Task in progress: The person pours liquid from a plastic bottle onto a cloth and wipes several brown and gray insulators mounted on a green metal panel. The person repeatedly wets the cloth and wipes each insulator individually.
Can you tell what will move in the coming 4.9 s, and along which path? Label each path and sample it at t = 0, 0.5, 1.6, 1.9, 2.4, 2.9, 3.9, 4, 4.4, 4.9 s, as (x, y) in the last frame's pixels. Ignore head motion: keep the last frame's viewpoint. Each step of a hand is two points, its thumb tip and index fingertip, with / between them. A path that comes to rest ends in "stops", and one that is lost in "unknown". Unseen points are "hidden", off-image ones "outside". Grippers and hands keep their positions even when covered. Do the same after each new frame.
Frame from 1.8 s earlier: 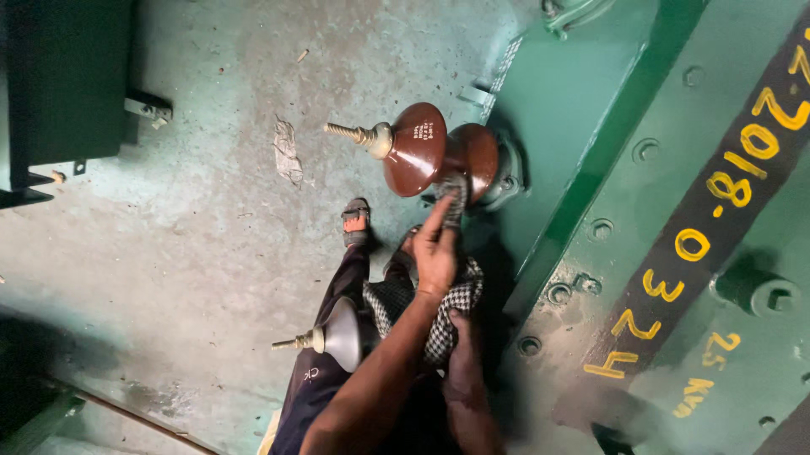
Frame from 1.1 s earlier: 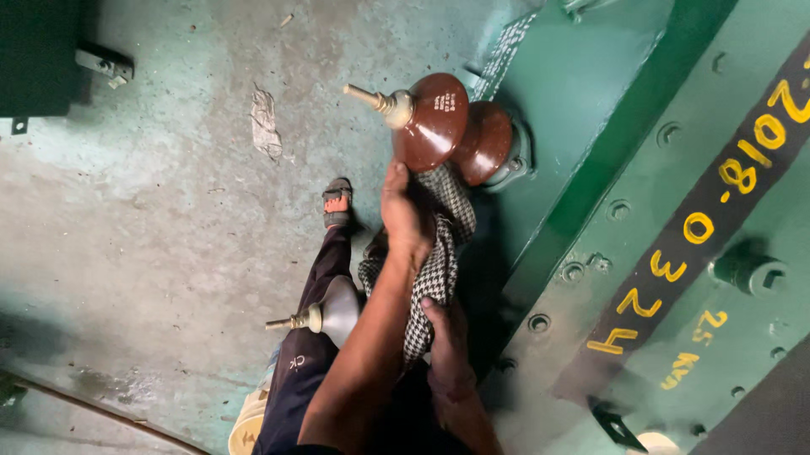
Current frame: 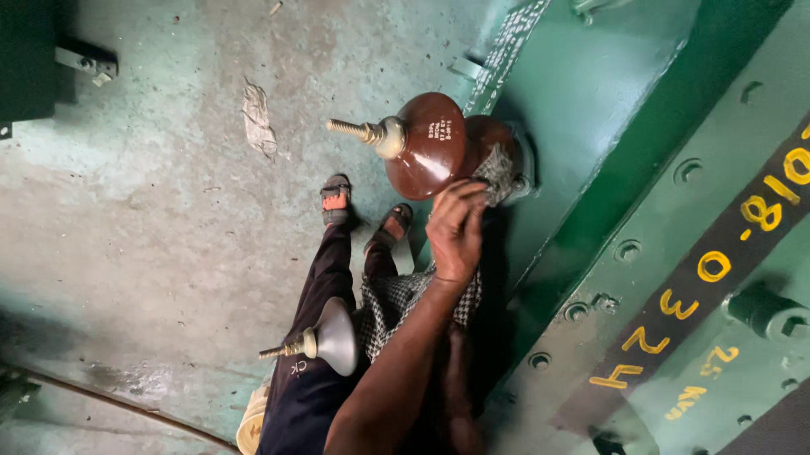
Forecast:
black-and-white checkered cloth: (424, 284) (409, 233) outside outside outside outside outside outside outside outside
clear plastic bottle with blue label: outside outside outside outside outside outside (757, 441) outside outside outside
left hand: (477, 209)/(479, 202) (453, 102)/(464, 100) outside outside outside outside outside outside outside outside
right hand: (453, 328)/(437, 320) (403, 277)/(402, 253) outside outside outside outside (673, 434)/(772, 438) outside/(737, 453) outside outside

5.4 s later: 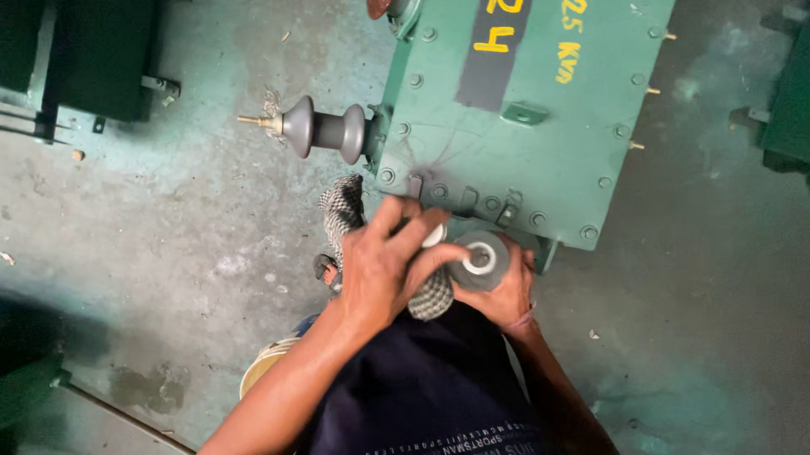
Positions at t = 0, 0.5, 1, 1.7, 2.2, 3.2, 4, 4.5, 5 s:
black-and-white checkered cloth: (354, 234) (440, 214) (341, 256) (198, 273) (103, 297) (122, 312) (80, 249) (148, 290) (62, 288)
clear plastic bottle with blue label: (478, 260) (548, 292) (495, 274) (381, 270) (343, 273) (350, 256) (329, 257) (325, 271) (250, 331)
white bottle cap: (433, 235) (492, 163) (487, 160) stops
left hand: (459, 248)/(443, 212) (505, 185)/(493, 146) (335, 259)/(323, 235) (199, 277)/(169, 249) (88, 291)/(44, 266) (46, 310)/(49, 262) (38, 261)/(67, 227) (73, 247)/(105, 205) (51, 216)/(29, 180)
right hand: (452, 279)/(488, 238) (505, 301)/(541, 277) (470, 296)/(495, 259) (387, 297)/(391, 241) (354, 303)/(350, 247) (355, 286)/(351, 231) (338, 291)/(324, 230) (343, 303)/(322, 206) (274, 363)/(210, 263)

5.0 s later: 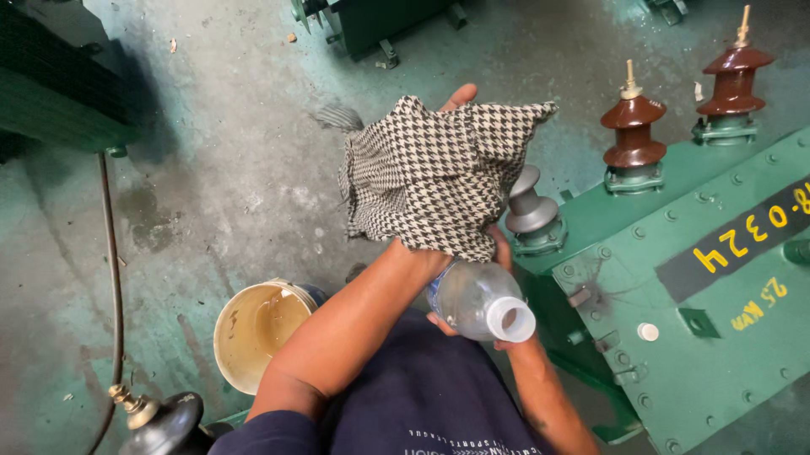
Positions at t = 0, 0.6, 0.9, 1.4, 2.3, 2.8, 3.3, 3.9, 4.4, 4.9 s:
black-and-white checkered cloth: (437, 174) (434, 220) (472, 208) (486, 183) (478, 165) (421, 178) (439, 213) (445, 207) (455, 227) (451, 220)
clear plastic bottle with blue label: (475, 298) (584, 204) (591, 203) (620, 233) (623, 252) (525, 268) (526, 276) (520, 282) (509, 288) (507, 294)
left hand: (500, 144)/(518, 122) (397, 214)/(408, 211) (424, 188)/(445, 175) (449, 193)/(462, 143) (447, 121)/(479, 134) (389, 155)/(418, 150) (424, 196)/(429, 173) (423, 178)/(446, 177) (449, 212)/(468, 183) (451, 203)/(477, 225)
right hand: (428, 326)/(477, 232) (566, 280)/(548, 207) (564, 262)/(551, 206) (577, 289)/(574, 228) (579, 293)/(605, 235) (499, 302)/(531, 249) (499, 306)/(533, 254) (494, 314)/(529, 261) (491, 323)/(524, 272) (494, 328)/(523, 277)

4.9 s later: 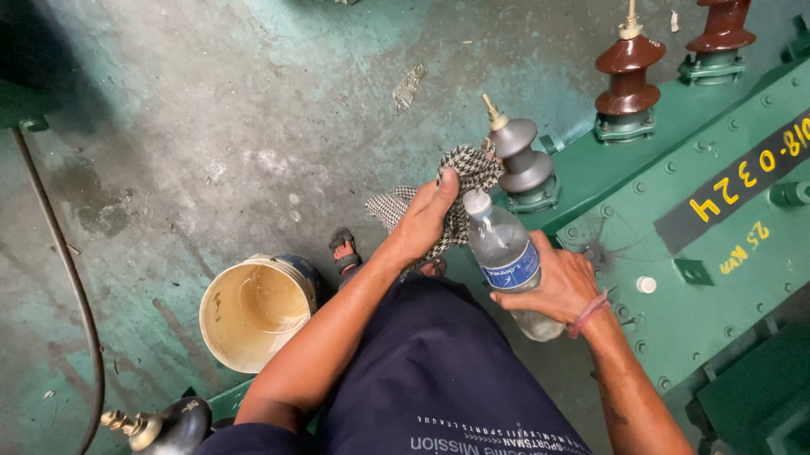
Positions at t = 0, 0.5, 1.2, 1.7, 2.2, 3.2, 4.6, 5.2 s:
black-and-white checkered cloth: (449, 190) (455, 198) (447, 199) (451, 196) (443, 172) (452, 172) (447, 183) (445, 192)
clear plastic bottle with blue label: (509, 263) (524, 274) (533, 271) (528, 268) (508, 253) (506, 255) (506, 272) (494, 262)
left hand: (451, 173)/(475, 192) (457, 174)/(482, 197) (453, 171)/(485, 184) (459, 167)/(488, 174) (460, 146)/(482, 163) (465, 146)/(489, 163) (416, 126)/(439, 138) (467, 169)/(485, 163)
right hand: (498, 300)/(524, 243) (507, 306)/(529, 258) (512, 298)/(528, 249) (507, 295)/(524, 248) (493, 279)/(500, 225) (489, 280)/(504, 227) (478, 299)/(514, 255) (477, 288)/(500, 229)

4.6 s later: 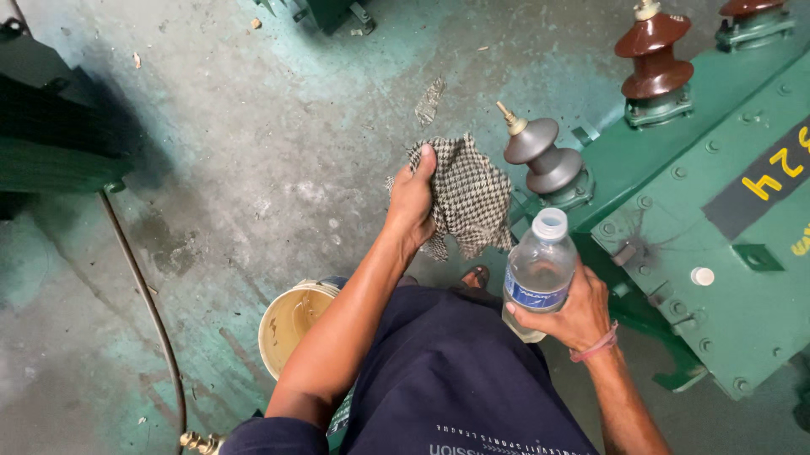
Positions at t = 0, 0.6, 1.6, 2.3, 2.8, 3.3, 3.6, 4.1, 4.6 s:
black-and-white checkered cloth: (466, 196) (462, 206) (469, 193) (499, 217) (567, 277) (598, 265) (674, 320) (673, 301) (668, 297)
clear plastic bottle with blue label: (538, 278) (519, 269) (523, 260) (590, 305) (768, 411) (774, 413) (700, 361) (688, 331) (673, 331)
white bottle cap: (702, 276) (702, 276) (702, 276) (702, 276) (702, 276) (725, 299) (744, 319) hidden hidden
left hand: (428, 146)/(452, 153) (480, 181)/(498, 172) (493, 169)/(510, 157) (504, 186)/(515, 179) (626, 295)/(604, 276) (676, 289)/(690, 264) (731, 331)/(725, 305) (672, 309)/(742, 284) (680, 313)/(716, 281)
right hand: (512, 308)/(545, 259) (508, 297)/(526, 235) (509, 287)/(536, 228) (546, 320)/(587, 292) (667, 389)/(725, 389) (677, 393)/(742, 392) (633, 365)/(698, 354) (625, 345)/(685, 317) (619, 353)/(672, 321)

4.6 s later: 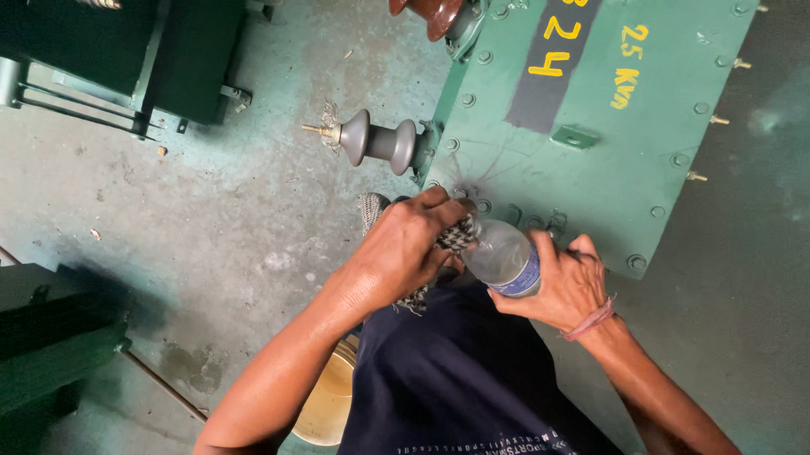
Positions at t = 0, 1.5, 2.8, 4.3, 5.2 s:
black-and-white checkered cloth: (437, 246) (324, 208) (389, 205) (418, 234) (393, 208)
clear plastic bottle with blue label: (504, 259) (662, 127) (621, 154) stops
left hand: (457, 254)/(469, 208) (305, 222)/(303, 195) (384, 144)/(374, 128) (446, 161)/(422, 139) (406, 170)/(373, 151)
right hand: (498, 294)/(529, 239) (653, 137)/(690, 125) (416, 239)/(410, 248) (446, 258)/(441, 261) (442, 262)/(447, 272)

